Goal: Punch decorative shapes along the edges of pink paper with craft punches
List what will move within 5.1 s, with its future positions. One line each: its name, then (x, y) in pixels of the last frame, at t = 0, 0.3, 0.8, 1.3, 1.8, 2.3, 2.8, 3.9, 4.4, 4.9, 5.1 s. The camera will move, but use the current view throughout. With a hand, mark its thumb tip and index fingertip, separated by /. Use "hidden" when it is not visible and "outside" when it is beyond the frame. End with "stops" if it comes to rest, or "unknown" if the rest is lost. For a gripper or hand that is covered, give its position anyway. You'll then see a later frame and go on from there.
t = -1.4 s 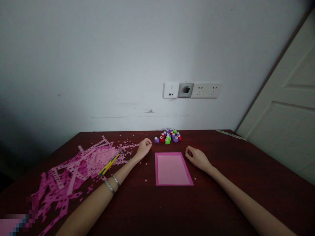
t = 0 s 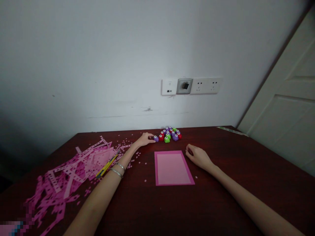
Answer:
light pink paper sheet: (172, 168) (172, 168) (172, 168) (172, 168) (172, 168) (172, 168) (171, 168) (172, 162) (174, 160) stops
purple craft punch: (156, 138) (156, 139) (163, 139) (173, 147) (175, 150) (179, 161) (174, 185) (176, 184) stops
left hand: (155, 141)/(156, 137) (155, 140)/(155, 138) (163, 143)/(162, 140) (172, 152)/(172, 149) (174, 154)/(174, 151) (165, 155)/(166, 153) (161, 156)/(161, 155) (160, 154)/(159, 154) stops
right hand: (188, 152)/(188, 153) (188, 152)/(189, 153) (187, 152)/(188, 153) (179, 153)/(177, 147) (177, 154)/(175, 150) (179, 166)/(181, 165) (177, 191)/(176, 187) (177, 190)/(178, 189) (177, 187)/(178, 185) stops

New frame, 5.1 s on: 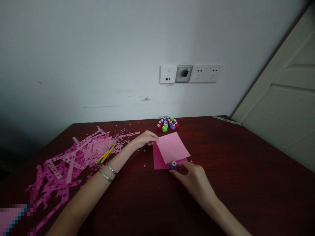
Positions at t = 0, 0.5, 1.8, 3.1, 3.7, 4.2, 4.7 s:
purple craft punch: (173, 166) (173, 166) (174, 164) (163, 161) stops
left hand: (160, 141)/(159, 142) (160, 141)/(159, 142) (159, 141)/(159, 142) (160, 140)/(160, 142) (156, 148)/(157, 148) (155, 161)/(155, 157) (156, 163)/(156, 157)
right hand: (173, 170)/(175, 168) (173, 169)/(174, 168) (174, 168)/(175, 166) (162, 164)/(167, 163) (169, 167)/(168, 158) (168, 165)/(164, 156) (167, 166)/(164, 156)

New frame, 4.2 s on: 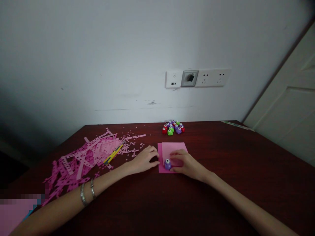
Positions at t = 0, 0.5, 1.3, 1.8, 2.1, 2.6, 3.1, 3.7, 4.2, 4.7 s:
left hand: (160, 163)/(160, 160) (161, 166)/(161, 159) (165, 164)/(165, 158) (164, 149)/(161, 152) (173, 158)/(164, 161) (172, 161)/(165, 161) (168, 162)/(165, 161) (169, 161)/(164, 160) (166, 153)/(165, 154) (159, 155)/(168, 152)
right hand: (172, 169)/(169, 159) (172, 169)/(168, 159) (174, 168)/(170, 159) (176, 154)/(177, 155) (173, 152)/(179, 164) (168, 158)/(176, 167) (167, 159)/(177, 166) (169, 157)/(177, 164) (168, 163)/(178, 166) (168, 163)/(175, 166)

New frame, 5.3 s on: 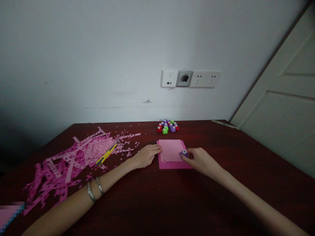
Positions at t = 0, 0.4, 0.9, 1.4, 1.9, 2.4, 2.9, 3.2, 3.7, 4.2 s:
purple craft punch: (184, 154) (205, 150) stops
red craft punch: (159, 129) (159, 129) (159, 129) (159, 129) (159, 129) (160, 129) (168, 133) (173, 152) (174, 156) (172, 159)
left hand: (154, 154)/(163, 151) (153, 154)/(162, 153) (153, 154)/(163, 150) (154, 135)/(154, 131) (158, 132)/(158, 128) (159, 131)/(159, 129) (166, 137)/(167, 133) (171, 154)/(173, 149) (170, 159)/(174, 154) (167, 158)/(172, 155)
right hand: (182, 156)/(189, 162) (202, 150)/(209, 157) (202, 151)/(209, 157) (201, 150)/(210, 158) (197, 153)/(203, 160) (197, 155)/(201, 161) (194, 149)/(193, 154) (186, 154)/(182, 155) (175, 163)/(174, 161) (171, 163)/(177, 170)

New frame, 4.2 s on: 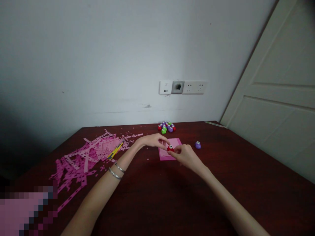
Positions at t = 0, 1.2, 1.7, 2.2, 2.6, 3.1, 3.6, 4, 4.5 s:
red craft punch: (170, 149) (175, 151) (174, 153) (173, 154) (174, 155) (174, 151) stops
left hand: (166, 149)/(171, 147) (160, 143)/(160, 139) (160, 142)/(161, 140) (161, 139)/(161, 140) stops
right hand: (169, 151)/(175, 158) (174, 155)/(177, 159) (174, 155)/(178, 161) (173, 158)/(175, 162) (174, 160)/(173, 160) (174, 155)/(175, 159) stops

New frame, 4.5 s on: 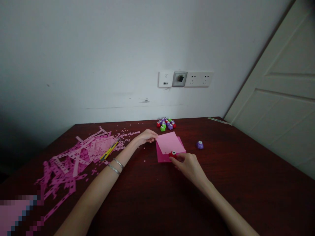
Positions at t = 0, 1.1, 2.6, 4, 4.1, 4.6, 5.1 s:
red craft punch: (173, 155) (172, 155) (169, 158) stops
left hand: (158, 138)/(159, 138) (159, 138)/(160, 139) (162, 155)/(161, 146) (160, 141)/(160, 141) (159, 143)/(159, 143) (153, 153)/(157, 146) (156, 155)/(155, 147)
right hand: (172, 157)/(175, 164) (172, 158)/(174, 164) (170, 163)/(172, 164) (172, 164)/(173, 163) (172, 163)/(173, 161) (173, 164)/(171, 153) (172, 162)/(170, 154)

